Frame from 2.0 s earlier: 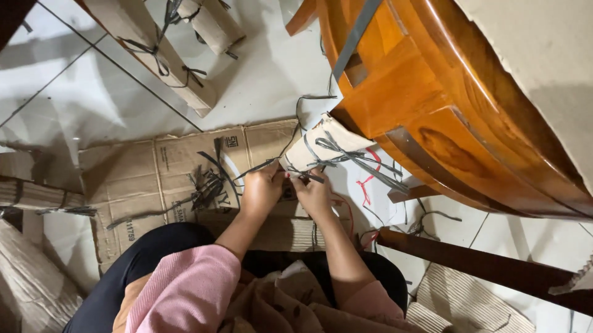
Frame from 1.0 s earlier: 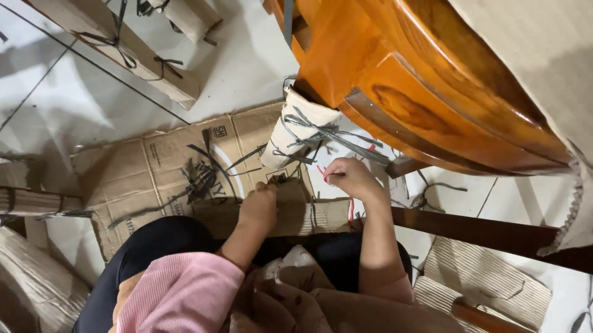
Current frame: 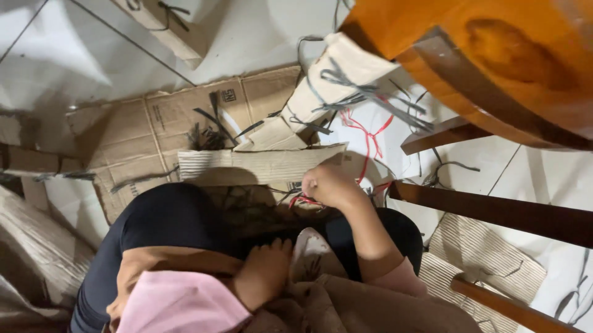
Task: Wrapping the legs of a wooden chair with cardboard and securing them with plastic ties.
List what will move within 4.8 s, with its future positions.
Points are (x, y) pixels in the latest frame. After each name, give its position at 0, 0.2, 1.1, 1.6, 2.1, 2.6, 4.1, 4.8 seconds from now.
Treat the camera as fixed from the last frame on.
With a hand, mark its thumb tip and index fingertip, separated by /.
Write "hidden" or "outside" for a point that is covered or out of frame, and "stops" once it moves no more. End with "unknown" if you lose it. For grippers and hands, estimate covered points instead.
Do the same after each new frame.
corrugated cardboard strip: (259, 166) (259, 166) (261, 173) (282, 202) stops
black plastic tie: (283, 192) (285, 195) (287, 167) (267, 179) (273, 113) (277, 142) (283, 153) (288, 147)
left hand: (283, 258)/(282, 247) (287, 256)/(288, 246) (268, 177)/(255, 135) (264, 167)/(266, 149) (274, 105)/(272, 101) (273, 152)/(270, 147) (290, 164)/(286, 150) (289, 155)/(287, 155)
right hand: (314, 190)/(307, 193) (291, 201)/(283, 196) (356, 127)/(354, 128) (362, 109)/(355, 102) (323, 117)/(319, 111) (309, 130)/(309, 128) (290, 160)/(292, 148) (295, 150)/(295, 146)

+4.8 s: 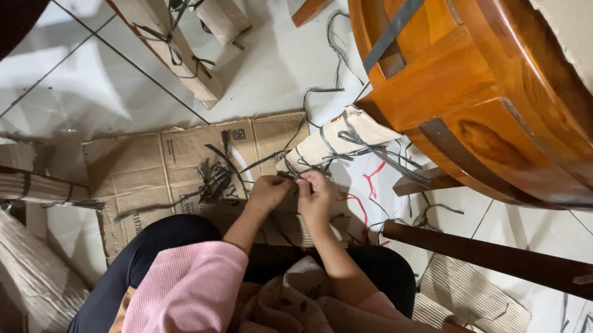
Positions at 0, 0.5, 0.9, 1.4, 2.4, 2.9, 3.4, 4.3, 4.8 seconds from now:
left hand: (292, 184)/(288, 185) (291, 176)/(288, 173) (293, 180)/(290, 177) (251, 167)/(255, 166) (297, 180)/(298, 180) (300, 178)/(298, 176) (299, 180)/(298, 177) (291, 184)/(289, 181) (291, 182)/(291, 178)
right hand: (300, 180)/(301, 176) (302, 184)/(300, 182) (295, 187)/(294, 185) (302, 179)/(301, 178) (311, 179)/(310, 176) (298, 198)/(294, 201) (302, 187)/(303, 179) (294, 182)/(299, 176) (296, 183)/(300, 177)

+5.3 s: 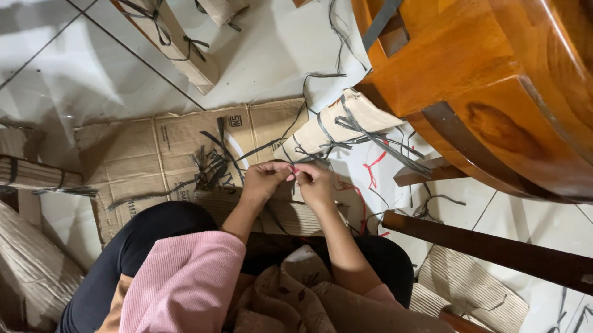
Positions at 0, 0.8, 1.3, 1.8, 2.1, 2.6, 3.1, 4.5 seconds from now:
wooden chair with cardboard-covered seat: (498, 74) (498, 74) (498, 74) (498, 74) (498, 74) (498, 74) (537, 31) outside
black plastic tie: (292, 166) (293, 167) (291, 162) (291, 160) (285, 153) (285, 153) hidden hidden
left hand: (293, 172)/(291, 166) (286, 169)/(287, 167) (281, 158)/(285, 161) (279, 158)/(282, 156) (265, 175)/(266, 173) (300, 217)/(307, 207) (384, 205)/(415, 175) (388, 175)/(402, 147)
right hand: (296, 172)/(293, 167) (295, 178)/(295, 171) (312, 162)/(312, 162) (316, 162)/(317, 159) (316, 168)/(321, 163) (335, 161)/(332, 149) (497, 166)/(508, 155) (406, 126)/(436, 113)

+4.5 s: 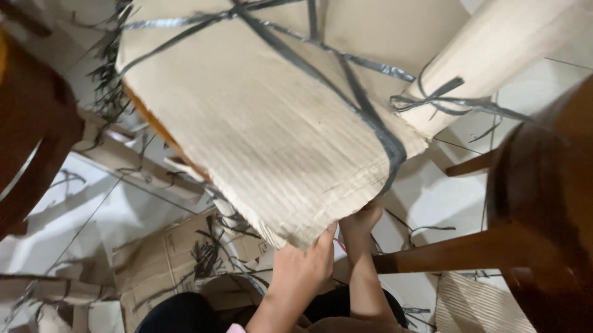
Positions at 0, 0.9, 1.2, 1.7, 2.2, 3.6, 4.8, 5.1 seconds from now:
wooden chair with cardboard-covered seat: (296, 106) (253, 111) (236, 105) (221, 115) (241, 114) (224, 83) (242, 84) (246, 135)
left hand: (324, 242)/(326, 217) (287, 237)/(280, 202) (282, 237)/(276, 203) (274, 236)/(264, 195) (280, 239)/(258, 200) (279, 225)/(236, 183) (203, 250)/(191, 204) (243, 328)/(248, 319)
right hand: (342, 195)/(366, 178) (311, 206)/(326, 188) (303, 200)/(319, 175) (305, 197)/(321, 195) (299, 215)/(308, 215) (290, 204)/(292, 200) (283, 235)/(296, 209) (293, 266)/(294, 250)

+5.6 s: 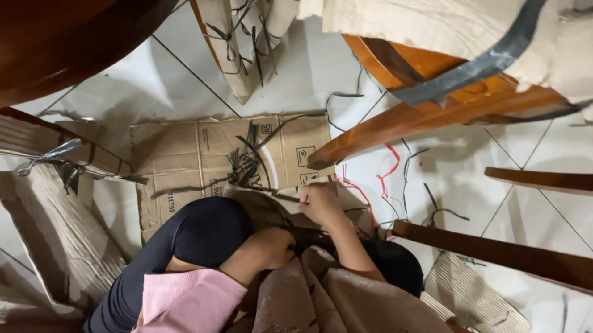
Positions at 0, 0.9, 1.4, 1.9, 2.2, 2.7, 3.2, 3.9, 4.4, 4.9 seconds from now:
corrugated cardboard strip: (283, 205) (284, 163) (290, 166) (353, 169) (365, 148) (366, 141) stops
black plastic tie: hidden hidden hidden hidden hidden hidden (297, 199) (347, 205) (438, 177) (369, 140)
left hand: (291, 251)/(290, 245) (289, 185)/(274, 176) (341, 197)/(306, 143) (390, 187)/(363, 145) (383, 154)/(374, 112) (343, 166)/(336, 124) (298, 273)/(293, 268) (291, 248)/(282, 238) (345, 175)/(350, 176) (337, 145)/(337, 139)
right hand: (301, 207)/(303, 203) (325, 168)/(322, 170) (320, 173)/(313, 170) (362, 187)/(365, 180) (367, 165)/(369, 157) (378, 180)/(393, 169) (310, 214)/(317, 206) (358, 218)/(360, 212) (407, 194)/(408, 193) (396, 151)/(394, 155)

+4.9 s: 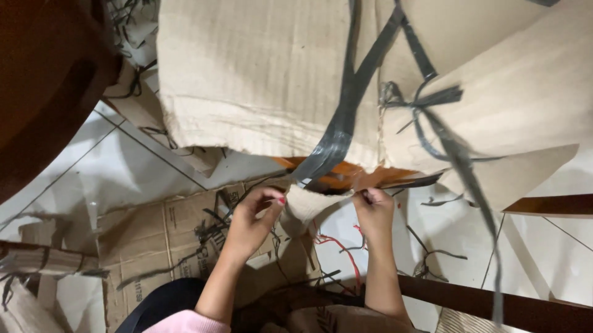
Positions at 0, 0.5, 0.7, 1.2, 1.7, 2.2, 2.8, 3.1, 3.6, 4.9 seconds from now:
corrugated cardboard strip: (310, 203) (310, 201) (337, 192) stops
black plastic tie: (320, 192) (302, 186) (298, 187) (311, 196) (306, 190) (312, 200) (336, 229) (349, 216) (339, 214) (338, 213)
left hand: (284, 205)/(284, 198) (283, 196)/(285, 169) (285, 201)/(268, 161) (312, 195)/(300, 187) (311, 197)/(288, 179) (313, 236)/(304, 238) (334, 235)/(346, 218) (330, 233)/(343, 225) (336, 222)/(333, 210) (321, 220)/(317, 218)
right hand: (353, 196)/(351, 200) (344, 194)/(339, 192) (354, 193)/(357, 189) (329, 202)/(349, 203) (319, 201)/(316, 192) (320, 219)/(319, 194) (330, 246)/(334, 243) (360, 231)/(369, 215) (338, 223)/(339, 223) (338, 224)/(348, 221)

